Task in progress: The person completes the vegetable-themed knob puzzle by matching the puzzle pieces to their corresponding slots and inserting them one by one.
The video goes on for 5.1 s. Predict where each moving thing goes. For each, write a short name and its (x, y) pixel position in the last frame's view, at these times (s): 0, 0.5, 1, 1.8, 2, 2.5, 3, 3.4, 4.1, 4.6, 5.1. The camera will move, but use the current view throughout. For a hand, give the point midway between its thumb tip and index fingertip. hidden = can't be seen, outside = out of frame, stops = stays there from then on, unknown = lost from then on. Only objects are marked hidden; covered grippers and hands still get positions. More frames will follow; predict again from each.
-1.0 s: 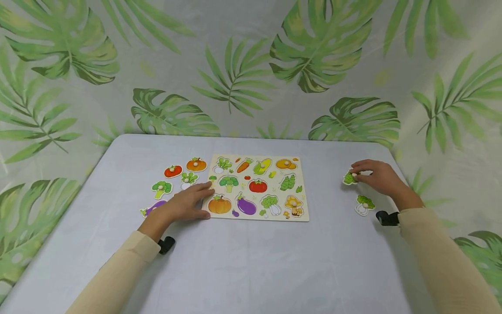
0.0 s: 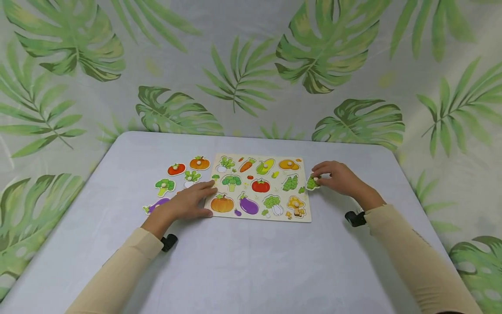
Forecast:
green pea pod puzzle piece: (314, 182) (296, 185) (290, 185) stops
right hand: (316, 179) (299, 182) (292, 183) (293, 183) (293, 182) (293, 182) (302, 179) (333, 187) (367, 204) (368, 209) (368, 209)

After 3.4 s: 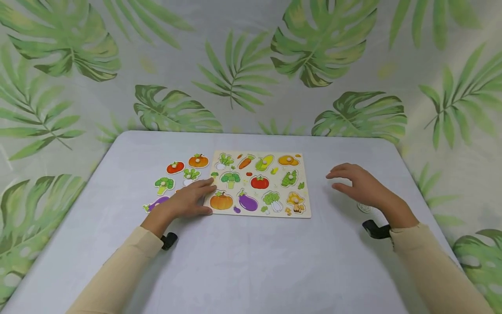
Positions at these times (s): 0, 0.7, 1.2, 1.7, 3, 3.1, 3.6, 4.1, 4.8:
green and white cabbage puzzle piece: (366, 204) (368, 202) (367, 202) (368, 202) (352, 194) (348, 192) (325, 185) (293, 189) (275, 201)
right hand: (333, 182) (368, 199) (368, 204) (368, 204) (354, 197) (351, 196) (328, 189) (295, 191) (277, 201)

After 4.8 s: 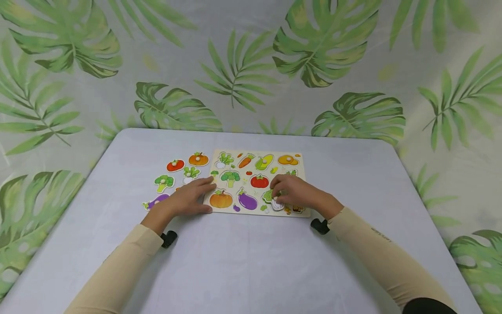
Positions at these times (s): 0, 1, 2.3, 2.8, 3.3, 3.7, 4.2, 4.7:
right hand: (277, 200) (275, 201) (305, 195) stops

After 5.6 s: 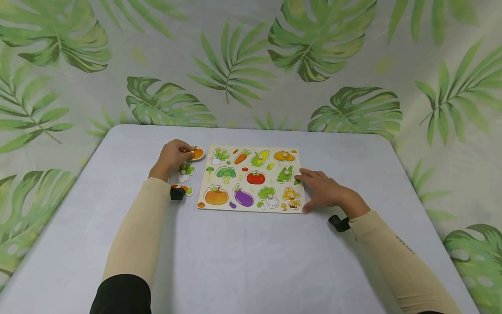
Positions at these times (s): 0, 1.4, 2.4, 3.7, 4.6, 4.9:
orange pumpkin puzzle piece: (195, 154) (207, 180) (216, 196) stops
left hand: (197, 153) (211, 180) (220, 195) (221, 197) (206, 183) (194, 172)

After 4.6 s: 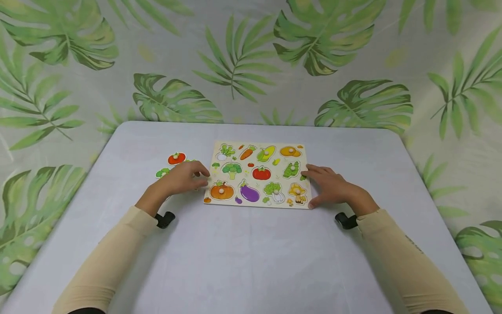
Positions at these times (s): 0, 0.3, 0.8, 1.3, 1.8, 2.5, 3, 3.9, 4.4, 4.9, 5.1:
white radish puzzle piece: (191, 168) (191, 168) (191, 168) (192, 168) (192, 168) (197, 166) (210, 161) (225, 153) stops
left hand: (212, 179) (200, 168) (194, 171) (196, 168) (196, 169) (201, 166) (213, 160) (226, 153) stops

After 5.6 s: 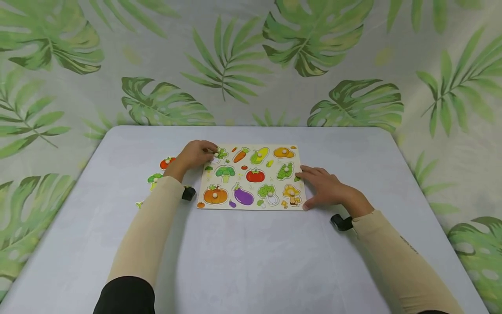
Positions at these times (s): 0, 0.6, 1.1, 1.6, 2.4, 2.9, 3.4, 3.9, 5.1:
red tomato puzzle piece: (168, 163) (168, 163) (168, 163) (169, 162) (169, 162) (169, 163) (171, 155) (186, 148) (222, 169)
left hand: (218, 153) (177, 151) (167, 161) (171, 162) (174, 163) (174, 163) (175, 154) (191, 147) (227, 168)

